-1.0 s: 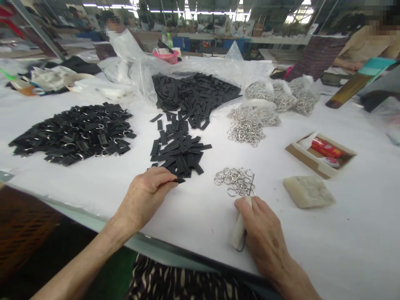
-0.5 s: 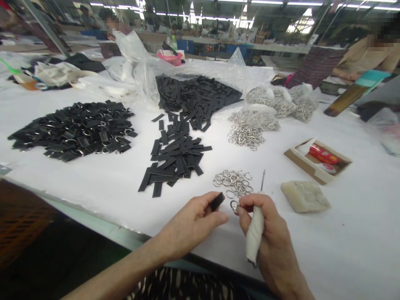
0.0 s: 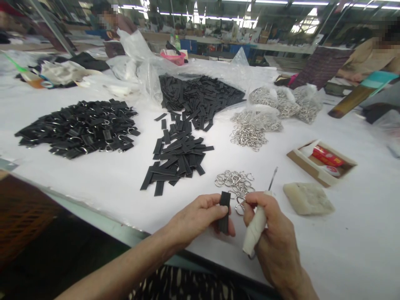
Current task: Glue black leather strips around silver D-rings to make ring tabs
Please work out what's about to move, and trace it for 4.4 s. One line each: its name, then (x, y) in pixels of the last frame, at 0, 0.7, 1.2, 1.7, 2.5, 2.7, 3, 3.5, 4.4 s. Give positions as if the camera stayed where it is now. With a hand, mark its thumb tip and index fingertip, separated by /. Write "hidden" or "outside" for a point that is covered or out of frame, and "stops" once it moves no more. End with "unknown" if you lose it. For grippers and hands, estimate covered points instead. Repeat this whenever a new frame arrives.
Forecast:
white-wrapped glue applicator tool: (256, 225) (240, 227) (260, 244) (249, 249) (250, 222) (249, 222) (249, 223) (251, 224) (251, 217)
black leather strip: (224, 212) (224, 217) (225, 209) (224, 208) (224, 201) stops
silver D-ring: (241, 208) (229, 207) (225, 195) (223, 199) (225, 206) (225, 206) hidden hidden hidden
left hand: (231, 210)/(235, 216) (231, 217)/(236, 211) (227, 209)/(224, 189) (229, 206)/(227, 196) (231, 208)/(236, 203) (230, 206)/(236, 205) (228, 205)/(235, 203) (227, 205)/(234, 213) (232, 207)/(237, 210)
right hand: (247, 206)/(246, 200) (238, 214)/(229, 212) (246, 220)/(241, 220) (239, 222)/(231, 227) (233, 206)/(237, 207) (231, 206)/(236, 207) (231, 206)/(235, 201) (235, 207)/(237, 204) (232, 202)/(238, 204)

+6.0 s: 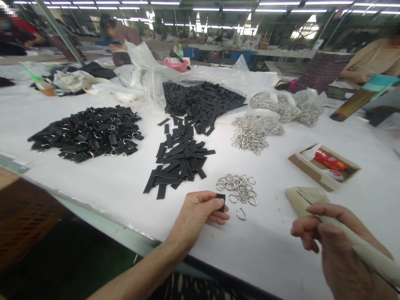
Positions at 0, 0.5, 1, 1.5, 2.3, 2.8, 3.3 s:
white-wrapped glue applicator tool: (353, 243) outside (395, 225) (379, 218) (317, 220) (302, 211) (345, 211)
black leather strip: (221, 202) (224, 200) (240, 206) (239, 208) (240, 213) (240, 215) (236, 217)
left hand: (226, 199)/(227, 206) (231, 199)/(230, 204) (246, 206)/(244, 211) (245, 207)/(245, 214) (245, 214)/(250, 218) (246, 215)/(249, 224) (242, 214)/(243, 227)
right hand: (313, 213)/(309, 212) (360, 215)/(339, 212) (349, 197)/(351, 217) (338, 195)/(341, 213) (280, 200)/(282, 221) (268, 197)/(275, 217) (299, 191)/(303, 209)

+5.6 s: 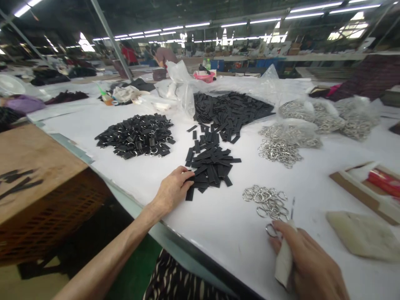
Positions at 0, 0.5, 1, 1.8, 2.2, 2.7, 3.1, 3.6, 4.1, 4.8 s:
white-wrapped glue applicator tool: (286, 254) (280, 248) (272, 244) (306, 235) (312, 242) (279, 255) (287, 262) (288, 236) (286, 233) (284, 231)
black leather strip: hidden (221, 194) (227, 200) (263, 224) (261, 223) (260, 218) (260, 220) (261, 215) stops
silver D-ring: (271, 230) (271, 227) (271, 226) (273, 224) (263, 215) (259, 216) (261, 221) (260, 222) hidden hidden
left hand: (193, 182)/(198, 179) (216, 193)/(216, 190) (222, 203)/(224, 208) (260, 228)/(270, 235) (267, 227)/(266, 210) (265, 223)/(265, 210) (267, 215)/(263, 217) (268, 223)/(274, 222) (262, 220)/(272, 219) (261, 220)/(273, 217)
right hand: (274, 239)/(270, 227) (279, 233)/(270, 230) (286, 240)/(268, 229) (282, 218)/(288, 215) (292, 220)/(293, 219) (277, 236)/(265, 241) (275, 238)/(266, 231) (269, 223)/(277, 221) (267, 220)/(275, 217) (266, 216)/(271, 215)

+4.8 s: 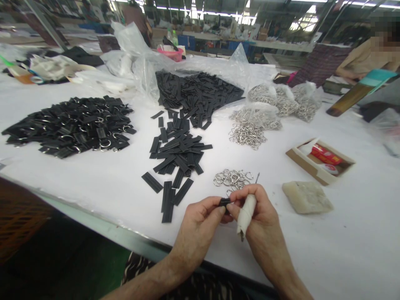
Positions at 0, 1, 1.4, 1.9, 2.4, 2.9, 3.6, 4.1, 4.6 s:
white-wrapped glue applicator tool: (247, 212) (251, 211) (246, 212) (243, 211) (243, 211) (246, 214) (350, 241) (340, 239) (389, 245)
left hand: (227, 207)/(238, 202) (232, 206)/(240, 206) (230, 200)/(235, 204) (230, 199)/(230, 203) (231, 199)/(233, 203) (229, 199)/(231, 205) (230, 199)/(231, 208) (229, 198)/(230, 207) (232, 198)/(232, 207)
right hand: (232, 202)/(236, 200) (231, 199)/(239, 199) (230, 199)/(237, 199) (228, 198)/(235, 201) (229, 200)/(236, 203) (231, 200)/(238, 203) (307, 215)/(293, 208) (295, 207)/(288, 204) (332, 214)/(316, 207)

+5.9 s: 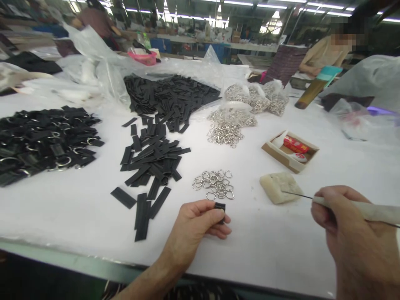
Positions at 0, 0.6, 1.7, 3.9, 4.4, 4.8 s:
white-wrapped glue applicator tool: (356, 209) (282, 204) (305, 202) (265, 227) (228, 210) (221, 224)
black leather strip: (220, 212) (220, 210) (217, 218) (51, 181) stops
black leather strip: (124, 197) (124, 197) (124, 197) (128, 205) (125, 203) (181, 206)
left hand: (225, 208)/(229, 219) (225, 213)/(230, 217) (223, 217)/(225, 231) (118, 209)/(132, 200) (128, 204)/(127, 209) (182, 210)/(181, 214)
right hand: (319, 188)/(320, 202) (254, 191)/(256, 210) (264, 188)/(266, 202) (242, 208)/(242, 203) (237, 207)/(221, 194) (229, 214)/(210, 209)

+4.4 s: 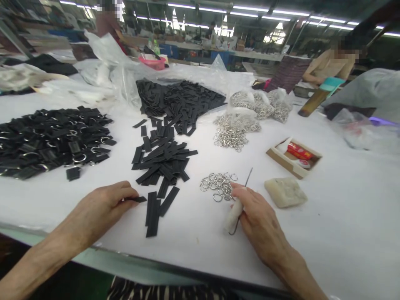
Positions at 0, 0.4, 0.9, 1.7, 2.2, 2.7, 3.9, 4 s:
white-wrapped glue applicator tool: (236, 210) (229, 224) (237, 231) (252, 218) (249, 219) (238, 227) (246, 224) (253, 225)
black leather strip: (138, 199) (191, 205) (209, 215) (211, 223) (213, 222) (214, 219) (214, 222) (212, 219)
silver D-ring: hidden hidden (225, 209) (228, 209) (227, 212) (219, 216) (220, 213) (215, 212)
left hand: (143, 199)/(141, 204) (194, 207)/(193, 211) (216, 214)/(217, 219) (217, 220)/(221, 218) (217, 219)/(222, 218) (219, 213)/(225, 216) (216, 224)/(223, 212) (217, 221)/(217, 202)
right hand: (244, 207)/(229, 195) (236, 214)/(219, 208) (237, 216)/(228, 216) (234, 204)/(237, 204) (231, 208)/(235, 206) (224, 211)/(226, 213) (238, 209)/(231, 209) (240, 209)/(236, 208)

